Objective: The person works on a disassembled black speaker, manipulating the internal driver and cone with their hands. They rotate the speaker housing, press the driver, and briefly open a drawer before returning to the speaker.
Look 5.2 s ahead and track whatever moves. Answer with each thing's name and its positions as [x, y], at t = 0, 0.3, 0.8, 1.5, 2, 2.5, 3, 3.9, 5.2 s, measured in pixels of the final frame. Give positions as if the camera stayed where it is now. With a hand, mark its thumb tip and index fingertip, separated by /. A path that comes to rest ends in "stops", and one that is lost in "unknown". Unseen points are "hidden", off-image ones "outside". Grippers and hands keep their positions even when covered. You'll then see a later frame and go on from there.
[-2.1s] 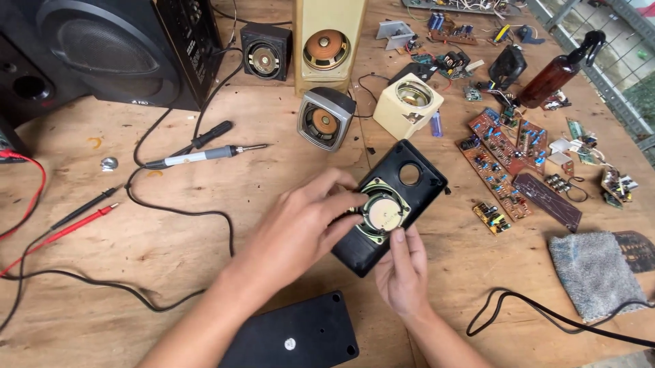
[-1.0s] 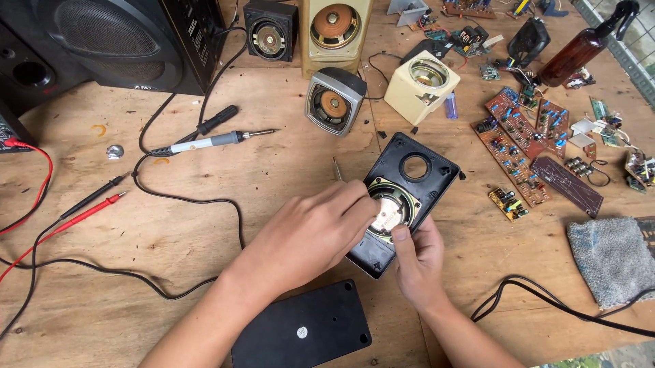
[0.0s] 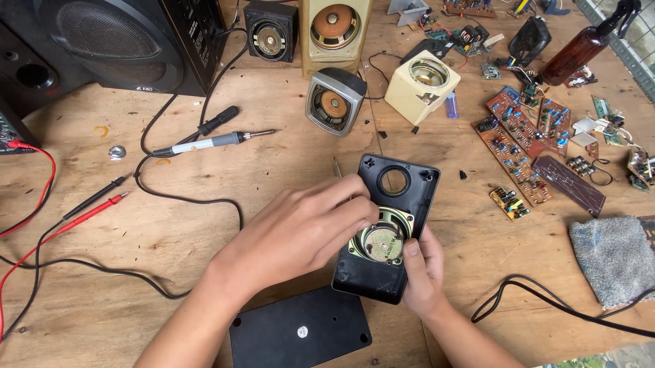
left hand: [370, 224]/[363, 220] [360, 225]/[364, 224] [343, 235]/[339, 227] [339, 227]/[340, 230] [363, 230]/[371, 216] [364, 235]/[358, 231] [361, 238]/[360, 236] [366, 229]/[346, 231] unknown
right hand: [408, 243]/[390, 218] [406, 244]/[387, 223] [398, 237]/[380, 221] [400, 233]/[383, 219] [400, 233]/[383, 213] [407, 234]/[387, 218] [404, 239]/[384, 219] [400, 240]/[381, 224] [400, 247]/[391, 241]

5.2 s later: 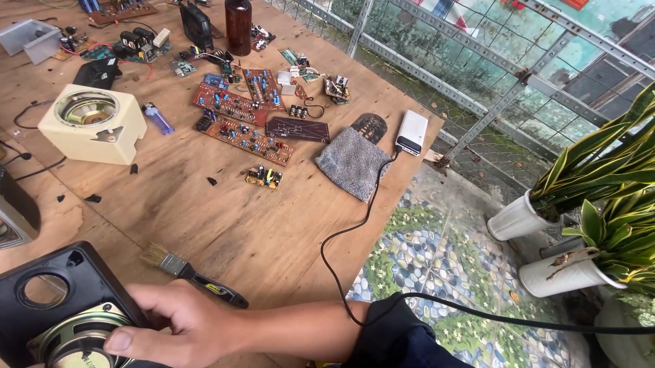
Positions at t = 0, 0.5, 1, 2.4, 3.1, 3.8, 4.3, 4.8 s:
black speaker front panel with driver: [74, 332] [70, 341] [68, 346] [82, 352] [79, 347] [79, 347] [109, 310] [111, 312]
right hand: [114, 342]/[117, 334] [113, 351]/[121, 340] [112, 355]/[117, 342] [107, 350]/[101, 342] [103, 345]/[114, 345] [99, 350]/[116, 347] [131, 307]/[108, 301] [131, 312]/[110, 302]

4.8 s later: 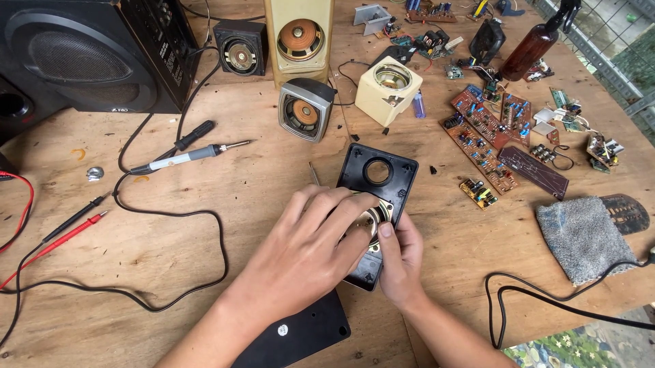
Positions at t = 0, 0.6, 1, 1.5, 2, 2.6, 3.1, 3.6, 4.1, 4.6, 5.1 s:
left hand: [362, 232]/[357, 231] [365, 233]/[350, 236] [365, 242]/[355, 225] [363, 246]/[356, 237] [364, 247]/[350, 238] [366, 243]/[351, 235] [363, 236]/[358, 228] [361, 246]/[346, 229] [364, 258]/[355, 233] [364, 241]/[353, 236] [364, 239]/[351, 233]
right hand: [384, 226]/[369, 210] [386, 225]/[371, 213] [387, 228]/[372, 218] [387, 230]/[373, 221] [388, 230]/[373, 219] [389, 229]/[374, 219] [388, 228]/[374, 218] [389, 230]/[376, 222] [390, 230]/[377, 223] [386, 232]/[371, 221] [387, 232]/[372, 219]

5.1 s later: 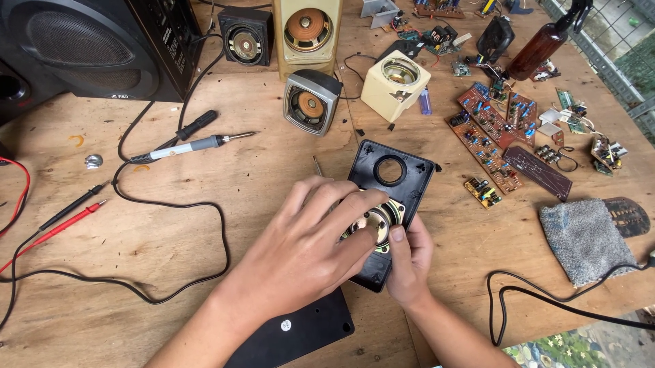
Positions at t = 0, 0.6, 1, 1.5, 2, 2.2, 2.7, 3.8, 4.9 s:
black speaker front panel with driver: [379, 216] [388, 205] [391, 200] [382, 206] [380, 206] [380, 205] [344, 172] [275, 171] [280, 175]
left hand: [377, 238]/[363, 231] [319, 196]/[322, 151] [342, 208]/[355, 164] [356, 228]/[372, 214] [354, 211]/[368, 183] [339, 203]/[342, 170] [320, 177]/[329, 140] [280, 210]/[244, 106] [278, 219]/[254, 121]
right hand: [396, 231]/[380, 216] [405, 226]/[392, 204] [416, 222]/[402, 197] [406, 217]/[390, 194] [403, 219]/[388, 192] [406, 212]/[391, 190] [377, 154]/[370, 120] [306, 164]/[306, 138] [308, 166]/[308, 143]

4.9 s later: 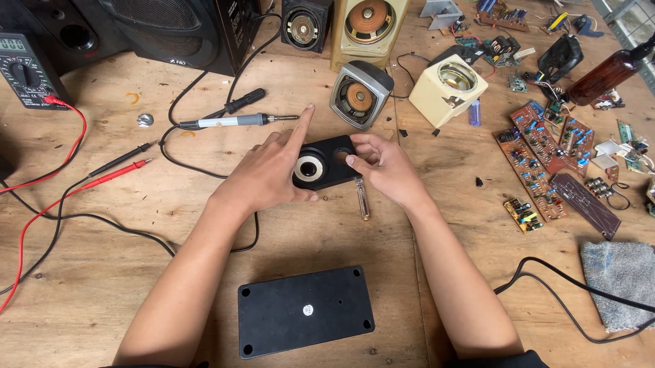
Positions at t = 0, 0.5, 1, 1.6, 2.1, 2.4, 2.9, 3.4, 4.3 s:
black speaker front panel with driver: [320, 164] [320, 164] [321, 164] [320, 163] [320, 164] [321, 164] [320, 163] [321, 164] [296, 156]
left hand: [313, 207]/[307, 106] [312, 207]/[307, 108] [307, 206]/[308, 112] [308, 206]/[307, 115] [309, 204]/[309, 113] [309, 203]/[309, 114] [308, 204]/[309, 112] [311, 200]/[311, 112] [324, 158]/[284, 98]
right hand: [349, 159]/[351, 136] [350, 159]/[352, 138] [350, 158]/[351, 140] [349, 157]/[351, 141] [349, 158]/[351, 142] [349, 157]/[351, 142] [349, 157]/[350, 143] [350, 157]/[351, 143] [369, 127]/[358, 140]

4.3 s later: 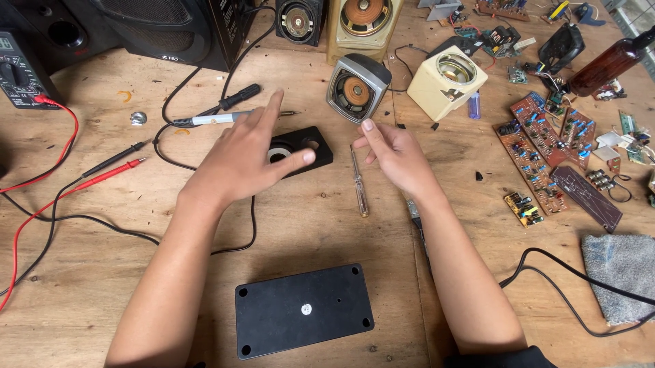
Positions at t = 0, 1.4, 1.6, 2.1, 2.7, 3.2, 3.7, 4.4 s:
black speaker front panel with driver: [292, 153] [421, 144] [414, 145] [418, 144] [411, 141] [398, 140] [383, 141] [402, 145]
left hand: [321, 155]/[279, 94] [367, 199]/[366, 175] [369, 203]/[370, 188] [378, 199]/[364, 197] [366, 188]/[369, 187] [370, 186]/[372, 177] [361, 178]/[355, 179] [362, 193]/[363, 189]
right hand: [366, 123]/[356, 135] [482, 168]/[372, 124] [468, 169]/[375, 130] [464, 177]/[372, 132] [453, 175]/[372, 135] [438, 164]/[366, 124] [422, 174]/[410, 207] [444, 176]/[364, 129]

